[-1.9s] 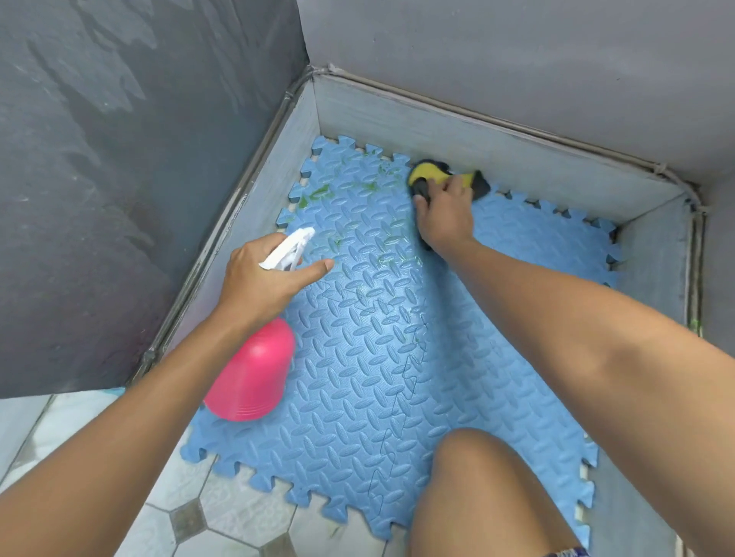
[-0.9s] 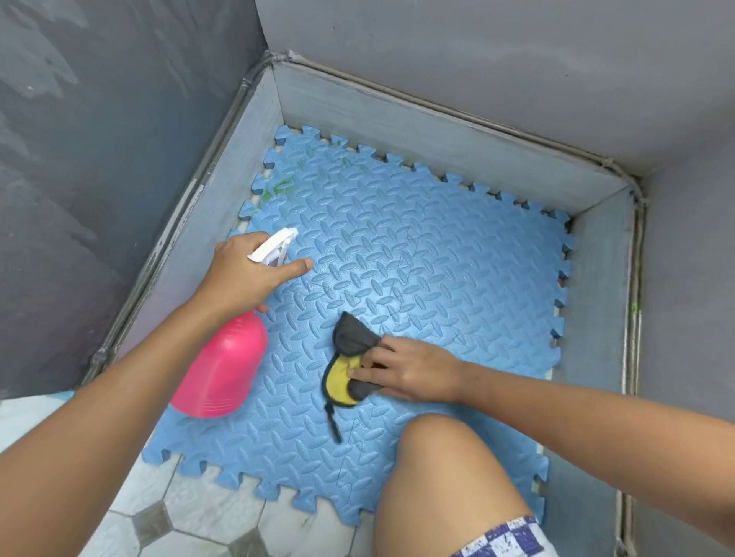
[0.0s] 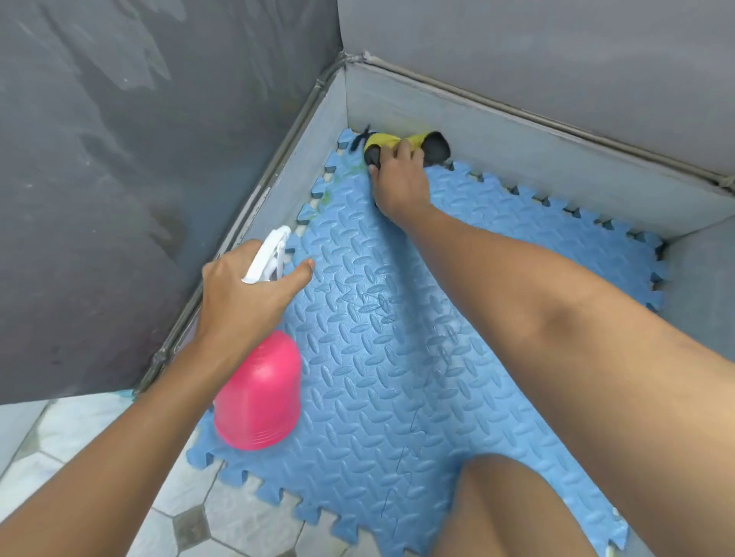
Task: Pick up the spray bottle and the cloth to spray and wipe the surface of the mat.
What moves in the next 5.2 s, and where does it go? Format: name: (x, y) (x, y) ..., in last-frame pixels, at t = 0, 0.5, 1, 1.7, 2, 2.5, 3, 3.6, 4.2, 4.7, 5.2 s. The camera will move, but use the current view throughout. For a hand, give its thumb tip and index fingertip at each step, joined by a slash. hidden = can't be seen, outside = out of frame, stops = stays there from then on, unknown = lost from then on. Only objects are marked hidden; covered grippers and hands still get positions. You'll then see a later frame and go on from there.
pink spray bottle: (261, 384) (257, 376) (255, 401) (226, 440) (229, 439) (233, 436) (239, 434) (188, 496) (178, 514) (222, 435) (296, 338)
yellow and black cloth: (404, 147) (347, 296) (384, 218) (312, 217) (315, 270) (383, 141) (623, 239) (455, 199) (278, 336) (314, 315) (628, 236)
left hand: (309, 256)/(264, 282) (291, 247)/(260, 273) (307, 288)/(270, 295) (280, 311)/(248, 330) (277, 309)/(253, 323) (281, 306)/(262, 314) (297, 312)/(273, 314) (265, 375)/(239, 386) (238, 379)/(202, 402) (289, 309)/(243, 334) (392, 248)/(357, 256)
right hand: (376, 164)/(391, 156) (361, 327)/(347, 304) (377, 246)/(378, 226) (303, 257)/(296, 242) (336, 290)/(320, 275) (396, 164)/(395, 147) (596, 259)/(608, 256) (447, 227)/(451, 210) (306, 344)/(289, 342) (323, 349)/(316, 329) (619, 258)/(629, 255)

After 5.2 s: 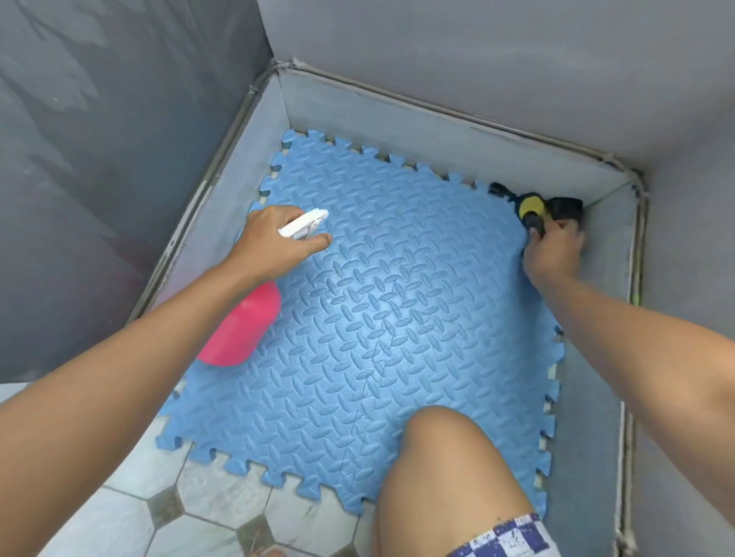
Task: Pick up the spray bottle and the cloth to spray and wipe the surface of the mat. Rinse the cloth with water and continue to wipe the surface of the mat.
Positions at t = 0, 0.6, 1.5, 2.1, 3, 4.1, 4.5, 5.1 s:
pink spray bottle: (245, 322) (238, 326) (215, 370) (75, 438) (66, 404) stops
yellow and black cloth: (543, 211) (400, 188) (354, 266) (218, 363) (189, 345) outside outside outside
left hand: (326, 235)/(295, 244) (331, 243)/(298, 249) (159, 325)/(160, 325) outside outside unknown
right hand: (536, 231)/(546, 228) (391, 219)/(394, 204) (344, 299)/(345, 276) (231, 393)/(208, 374) (206, 340)/(168, 343) outside outside outside

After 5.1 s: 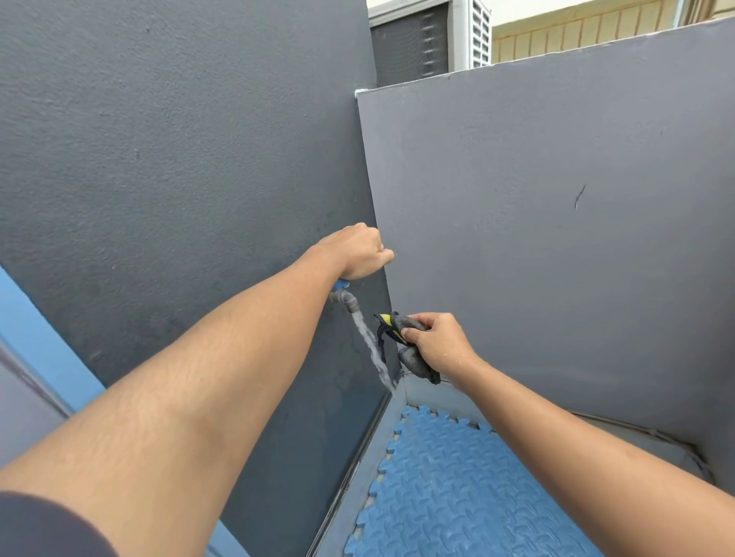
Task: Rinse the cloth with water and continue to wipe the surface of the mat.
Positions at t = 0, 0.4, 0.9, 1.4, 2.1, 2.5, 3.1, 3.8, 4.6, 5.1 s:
yellow and black cloth: (405, 342) (400, 347) (414, 361) (444, 456) (532, 492) (543, 459) (524, 451) outside (416, 434) (632, 525)
blue faucet lever handle: (343, 283) (342, 282) (343, 279) (341, 266) hidden hidden hidden hidden hidden hidden
left hand: (383, 250)/(359, 260) (380, 250)/(358, 259) (360, 247)/(354, 257) (421, 390)/(417, 392) (408, 517)/(402, 494) (407, 516)/(401, 492) (407, 515)/(402, 492) (407, 516)/(402, 493) (406, 517)/(401, 494) outside/(385, 553)
right hand: (407, 329)/(398, 328) (400, 334)/(391, 332) (416, 350)/(407, 351) (446, 444)/(440, 445) (543, 517)/(535, 501) (532, 475)/(532, 464) (537, 473)/(530, 458) outside (415, 457)/(414, 447) (635, 555)/(640, 539)

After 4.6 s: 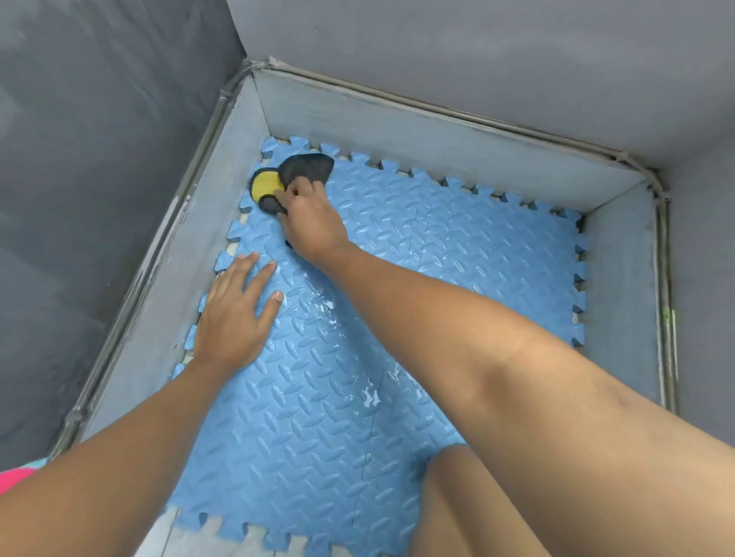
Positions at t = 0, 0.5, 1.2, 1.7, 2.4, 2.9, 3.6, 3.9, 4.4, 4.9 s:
yellow and black cloth: (286, 180) (543, 263) (283, 407) (469, 342) (493, 438) (508, 534) (314, 383) (361, 340) (390, 197) (294, 407)
left hand: (275, 293)/(267, 264) (258, 372)/(249, 335) (202, 430)/(206, 391) (202, 430)/(205, 392) (201, 430)/(204, 390) (203, 429)/(204, 388) (201, 431)/(204, 392) (201, 430)/(206, 392) (202, 428)/(206, 390) (167, 468)/(152, 453)
right hand: (286, 215)/(284, 200) (537, 291)/(544, 275) (303, 453)/(283, 428) (481, 366)/(475, 343) (528, 455)/(510, 441) outside (314, 431)/(304, 395) (389, 358)/(370, 340) (373, 222)/(385, 206) (322, 426)/(299, 408)

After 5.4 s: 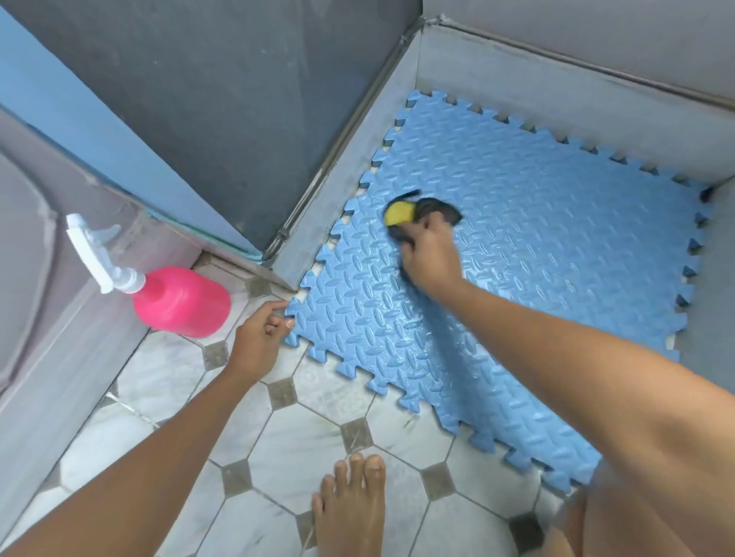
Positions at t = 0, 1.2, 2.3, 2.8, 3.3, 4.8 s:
pink spray bottle: (172, 300) (172, 300) (172, 300) (172, 300) (172, 300) (105, 331)
yellow and black cloth: (415, 216) (370, 346) (642, 214) (440, 108) (650, 165) (82, 294)
left hand: (290, 322)/(289, 307) (291, 321)/(299, 303) (397, 214)/(386, 190) (399, 208)/(388, 184) (403, 210)/(390, 185) (152, 325)/(97, 331)
right hand: (407, 242)/(402, 225) (404, 368)/(377, 354) (647, 237)/(650, 225) (423, 154)/(416, 145) (646, 197)/(650, 186) (193, 275)/(173, 259)

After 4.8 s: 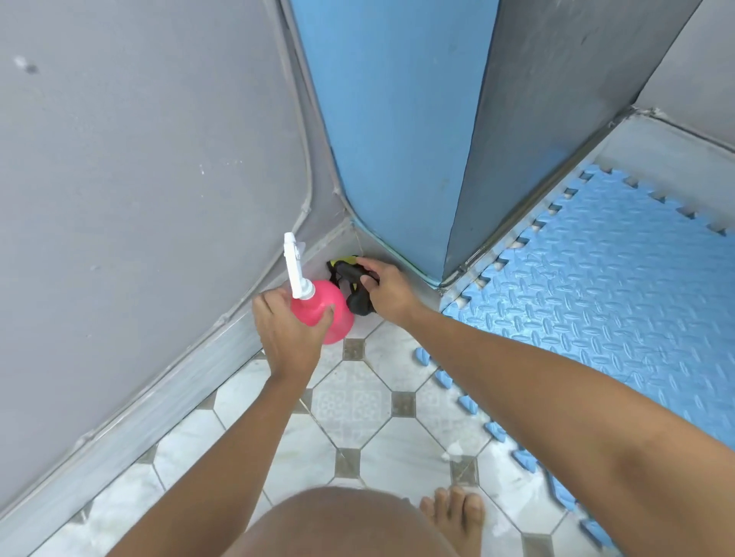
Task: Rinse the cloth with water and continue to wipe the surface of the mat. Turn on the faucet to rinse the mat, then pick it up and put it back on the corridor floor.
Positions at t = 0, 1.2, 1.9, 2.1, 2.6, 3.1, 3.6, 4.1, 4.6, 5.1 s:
pink spray bottle: (319, 307) (332, 315) stops
yellow and black cloth: (353, 281) (387, 295) stops
blue foam puzzle mat: (614, 333) (702, 374) (656, 261) (651, 248) (655, 257) (651, 259) (645, 257) (656, 242) (640, 222) (616, 236)
left hand: (333, 310)/(296, 301) (598, 231)/(571, 262) (681, 55)/(645, 50) (665, 51)/(630, 41) (669, 49)/(642, 30) outside/(579, 56) outside/(585, 44) outside/(607, 20) outside outside/(645, 10)
right hand: (370, 279)/(357, 261) (660, 251)/(662, 239) outside outside outside outside outside (722, 274)/outside outside outside

